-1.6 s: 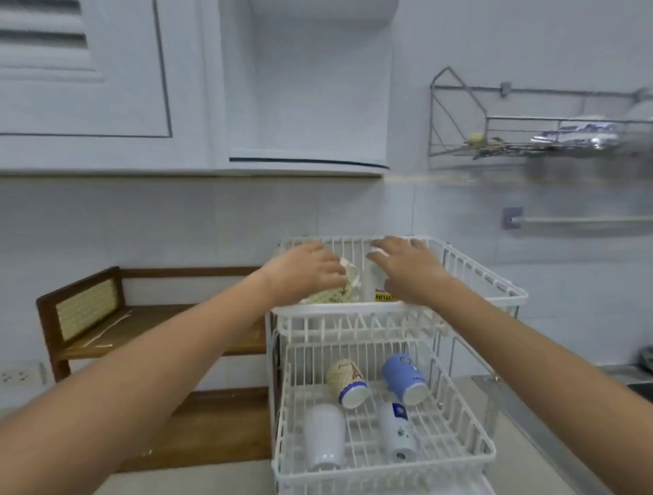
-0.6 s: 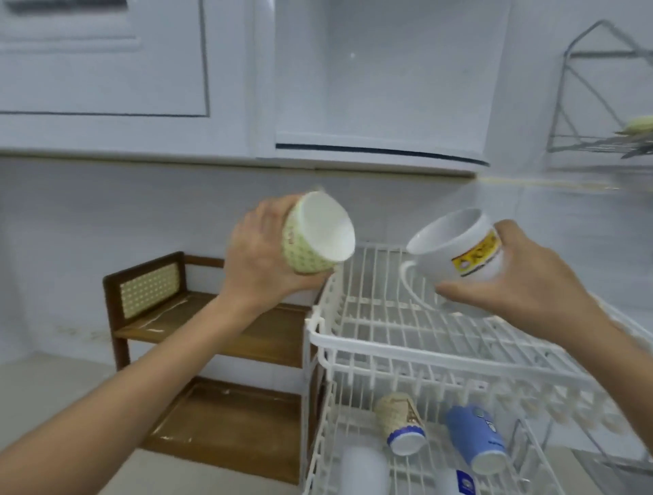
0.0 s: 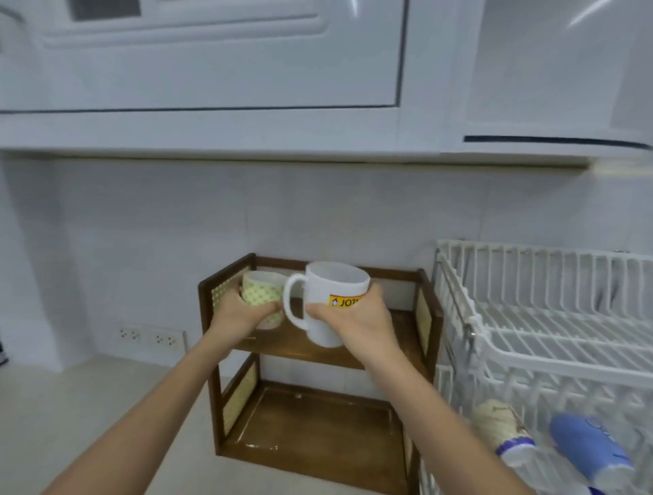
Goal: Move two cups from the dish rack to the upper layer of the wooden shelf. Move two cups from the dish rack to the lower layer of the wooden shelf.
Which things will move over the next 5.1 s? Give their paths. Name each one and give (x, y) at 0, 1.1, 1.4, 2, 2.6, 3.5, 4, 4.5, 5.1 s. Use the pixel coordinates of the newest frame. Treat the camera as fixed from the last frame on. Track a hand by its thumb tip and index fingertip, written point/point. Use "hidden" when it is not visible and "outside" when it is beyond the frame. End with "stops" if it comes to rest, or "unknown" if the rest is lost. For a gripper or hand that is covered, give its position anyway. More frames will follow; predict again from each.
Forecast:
smaller white Jotun mug: outside outside outside (496, 488) outside (259, 432) (268, 402) stops
slim white mug with red and blue logo: outside outside outside outside outside (329, 440) (315, 414) stops
left hand: (285, 302)/(260, 283) (291, 345)/(264, 312) (384, 481)/(392, 453) outside/(456, 455) outside (281, 437)/(247, 404) (288, 412)/(254, 388) (276, 445)/(264, 415) outside
right hand: (304, 312)/(345, 286) (333, 361)/(365, 323) outside/(418, 453) outside outside/(560, 492) (311, 448)/(337, 413) (301, 423)/(323, 401) (314, 451)/(342, 414) outside

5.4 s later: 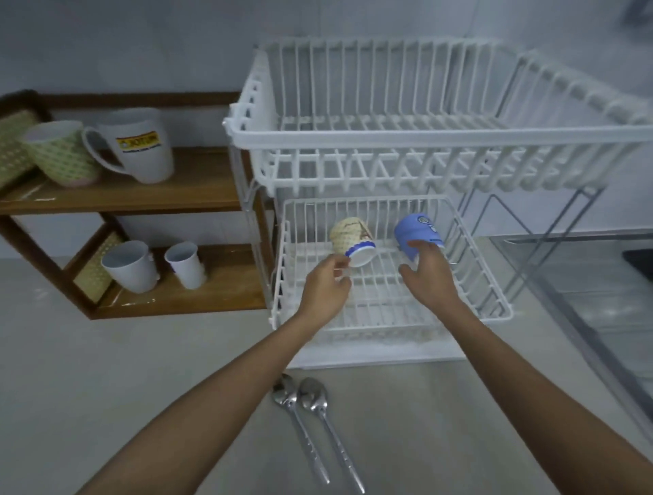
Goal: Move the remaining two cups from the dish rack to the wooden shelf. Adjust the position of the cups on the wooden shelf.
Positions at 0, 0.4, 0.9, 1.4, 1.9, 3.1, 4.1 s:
cream Eiffel Tower mug: (353, 241) (355, 242) (358, 243) (289, 366) (136, 314) (226, 263) (201, 263)
blue cartoon face mug: (418, 236) (412, 233) (411, 233) (411, 300) (163, 333) (98, 140) (98, 140)
left hand: (347, 278)/(348, 262) (366, 234)/(330, 231) (373, 240)/(335, 233) (282, 354)/(309, 330) (141, 305)/(140, 291) (240, 273)/(220, 244) (86, 189)/(104, 186)
right hand: (402, 267)/(412, 244) (401, 249)/(422, 216) (399, 253)/(420, 219) (407, 299)/(399, 272) (132, 359)/(191, 278) (214, 351)/(240, 323) (189, 305)/(187, 286)

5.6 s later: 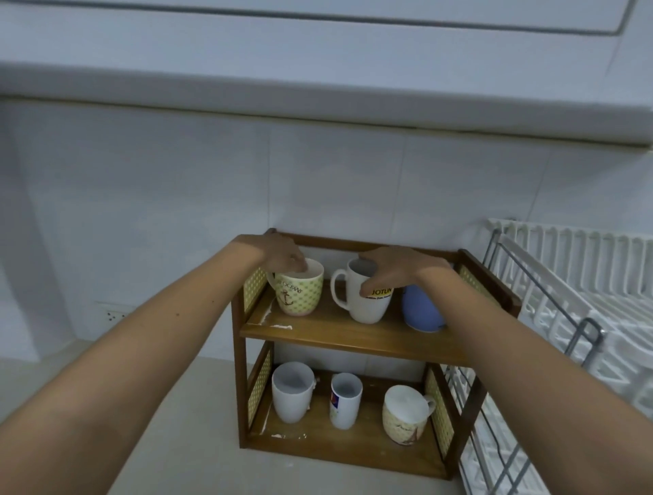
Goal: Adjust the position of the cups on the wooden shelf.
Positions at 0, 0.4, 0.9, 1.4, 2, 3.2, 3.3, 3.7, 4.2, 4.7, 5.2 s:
blue cartoon face mug: (422, 308) (422, 308) (430, 301) (439, 302) (432, 300) stops
left hand: (309, 264)/(309, 262) (319, 282)/(314, 245) (380, 280)/(365, 242) (382, 289)/(378, 246) (380, 290)/(380, 252) (313, 385)/(297, 357) (304, 395)/(306, 360) (308, 391)/(290, 359) (289, 397)/(302, 354) (355, 394)/(355, 359) (355, 395)/(358, 375)
right hand: (360, 291)/(359, 253) (355, 289)/(361, 253) (402, 291)/(413, 262) (428, 298)/(412, 264) (441, 316)/(416, 266) (342, 404)/(326, 382) (338, 398)/(327, 376) (340, 398)/(334, 377) (342, 397)/(334, 368) (383, 412)/(402, 383) (386, 407)/(396, 372)

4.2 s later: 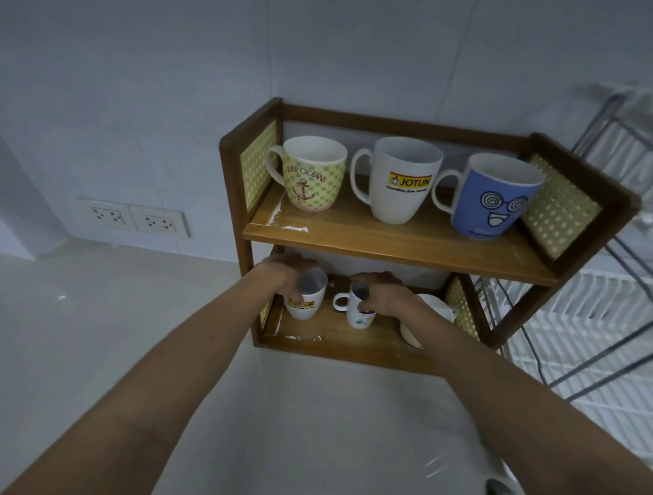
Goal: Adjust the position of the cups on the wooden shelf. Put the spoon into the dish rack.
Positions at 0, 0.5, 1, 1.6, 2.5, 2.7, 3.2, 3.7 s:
metal spoon: hidden outside outside outside outside outside outside (513, 338)
metal spoon: hidden hidden outside outside outside outside outside (537, 344)
left hand: (302, 303)/(315, 260) (375, 303)/(375, 267) (374, 304)/(377, 283) (372, 306)/(380, 281) outside outside outside (600, 378)/(606, 382)
right hand: (360, 304)/(351, 275) (403, 320)/(425, 291) (407, 316)/(418, 281) (422, 327)/(412, 284) outside outside outside (603, 369)/(603, 370)

